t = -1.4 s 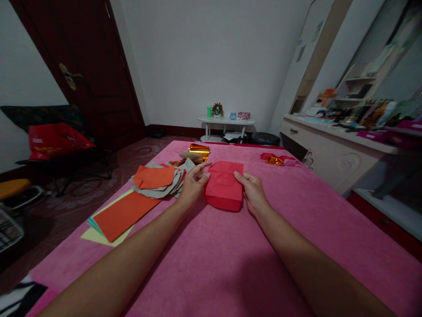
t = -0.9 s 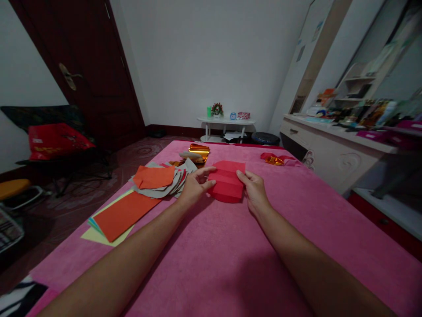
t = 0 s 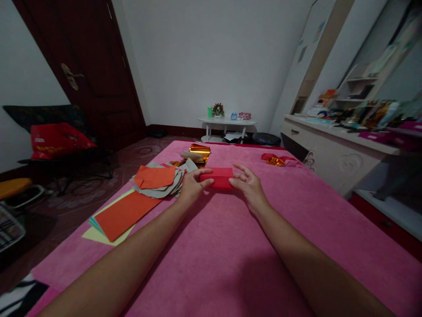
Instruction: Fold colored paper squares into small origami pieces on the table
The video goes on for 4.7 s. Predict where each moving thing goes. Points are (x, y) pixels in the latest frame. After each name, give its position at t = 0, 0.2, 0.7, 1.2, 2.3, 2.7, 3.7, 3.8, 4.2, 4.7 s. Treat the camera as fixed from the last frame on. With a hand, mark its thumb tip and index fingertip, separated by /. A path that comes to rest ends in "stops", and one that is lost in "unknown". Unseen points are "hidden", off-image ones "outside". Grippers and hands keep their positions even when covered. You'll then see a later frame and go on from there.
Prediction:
red paper square: (218, 179) (218, 177) (224, 169) (220, 171) (223, 175) (221, 177) (222, 176) (222, 178) (220, 188) (226, 202)
left hand: (215, 180)/(213, 171) (214, 180)/(213, 174) (207, 172)/(204, 170) (208, 168)/(209, 174) (211, 177)/(211, 174) (212, 174)/(211, 174) (213, 176)/(208, 172) (213, 176)/(208, 172) (212, 172)/(211, 167) (231, 194)/(230, 195)
right hand: (231, 179)/(235, 165) (230, 181)/(230, 174) (238, 176)/(235, 174) (234, 178)/(233, 176) (235, 181)/(229, 177) (233, 179)/(228, 172) (233, 177)/(235, 185) (233, 177)/(237, 185) (233, 179)/(235, 183) (229, 182)/(236, 187)

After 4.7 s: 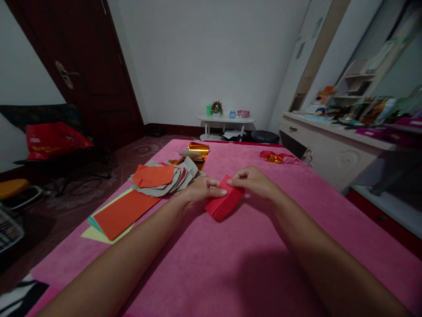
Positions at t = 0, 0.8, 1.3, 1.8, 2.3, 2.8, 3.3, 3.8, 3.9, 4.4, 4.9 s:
red paper square: (225, 199) (217, 172) (222, 180) (218, 183) (224, 191) (221, 182) (222, 186) (223, 179) (223, 181) (222, 183) (221, 180)
left hand: (229, 192)/(228, 192) (217, 173)/(214, 167) (221, 181)/(218, 172) (214, 175)/(209, 163) (223, 190)/(223, 175) (216, 175)/(216, 168) (214, 173)/(216, 174) (218, 176)/(213, 163) (218, 176)/(216, 169) (217, 177)/(216, 173) (220, 182)/(217, 172)
right hand: (228, 180)/(235, 184) (226, 176)/(226, 174) (228, 175)/(226, 171) (229, 182)/(229, 182) (225, 182)/(228, 182) (229, 176)/(230, 177) (228, 178)/(230, 177) (231, 174)/(233, 171) (232, 174)/(237, 168) (235, 175)/(237, 174) (228, 181)/(228, 169)

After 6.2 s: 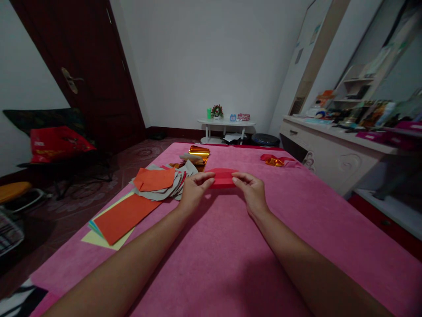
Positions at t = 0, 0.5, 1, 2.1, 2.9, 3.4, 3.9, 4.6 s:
red paper square: (223, 178) (221, 180) (222, 181) (223, 181) (224, 179) (222, 181) (222, 193) (223, 192)
left hand: (215, 179)/(215, 175) (216, 184)/(215, 172) (213, 178)/(209, 166) (217, 183)/(215, 175) (214, 180)/(213, 176) (212, 181)/(213, 180) (219, 184)/(220, 188) (213, 179)/(211, 185)
right hand: (234, 178)/(233, 175) (231, 184)/(232, 171) (233, 181)/(236, 167) (232, 182)/(231, 174) (234, 179)/(236, 169) (233, 181)/(232, 179) (226, 185)/(221, 187) (233, 181)/(237, 189)

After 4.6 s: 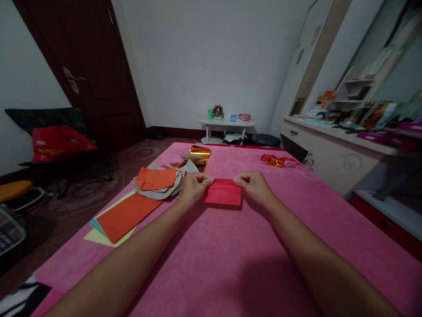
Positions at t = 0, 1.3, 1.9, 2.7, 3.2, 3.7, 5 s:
red paper square: (224, 192) (225, 197) (215, 182) (221, 175) (219, 172) (219, 197) (227, 198)
left hand: (214, 179)/(212, 185) (222, 182)/(209, 193) (218, 182)/(211, 188) (226, 186)/(222, 188) (216, 179)/(212, 185) (218, 184)/(209, 188) (218, 189)/(221, 193)
right hand: (234, 181)/(238, 188) (232, 182)/(241, 189) (229, 185)/(227, 169) (225, 180)/(229, 188) (226, 183)/(226, 190) (222, 183)/(218, 187) (228, 186)/(225, 178)

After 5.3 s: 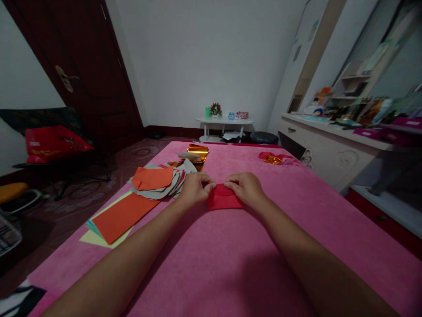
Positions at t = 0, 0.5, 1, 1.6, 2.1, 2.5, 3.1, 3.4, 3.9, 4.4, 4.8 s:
red paper square: (224, 196) (218, 179) (226, 172) (223, 186) (219, 190) (218, 186) (223, 186) (225, 192) stops
left hand: (214, 185)/(217, 189) (206, 176)/(206, 181) (216, 184)/(219, 183) (222, 182)/(218, 175) (219, 183)/(213, 177) (212, 174)/(206, 175) (215, 181)/(212, 174) (220, 193)/(222, 185) (222, 188)/(223, 186) (221, 189)/(222, 184) (222, 191)/(225, 187)
right hand: (226, 185)/(224, 188) (235, 175)/(233, 178) (220, 178)/(219, 178) (222, 191)/(218, 188) (221, 198)/(215, 191) (232, 172)/(216, 181) (234, 173)/(234, 169) (235, 174)/(236, 171) (229, 179)/(230, 176) (231, 176)/(232, 174) (233, 174)/(234, 172)

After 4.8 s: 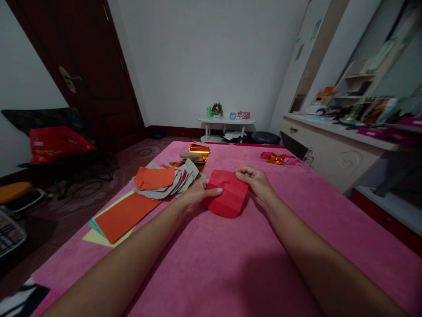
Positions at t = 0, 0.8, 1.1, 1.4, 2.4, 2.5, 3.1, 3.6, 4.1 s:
red paper square: (226, 193) (218, 185) (220, 186) (220, 186) (219, 186) (219, 186) (223, 178) (226, 177) (225, 159)
left hand: (225, 191)/(227, 187) (213, 175)/(215, 175) (214, 176)/(218, 179) (215, 176)/(219, 179) (216, 178)/(217, 179) (216, 178)/(218, 179) (202, 169)/(212, 173) (219, 182)/(221, 178) (206, 170)/(208, 168)
right hand: (236, 174)/(237, 172) (228, 181)/(227, 176) (230, 182)/(228, 183) (230, 182)/(228, 184) (231, 183)/(231, 173) (230, 183)/(231, 174) (243, 182)/(234, 181) (244, 180)/(236, 180) (232, 184)/(232, 165)

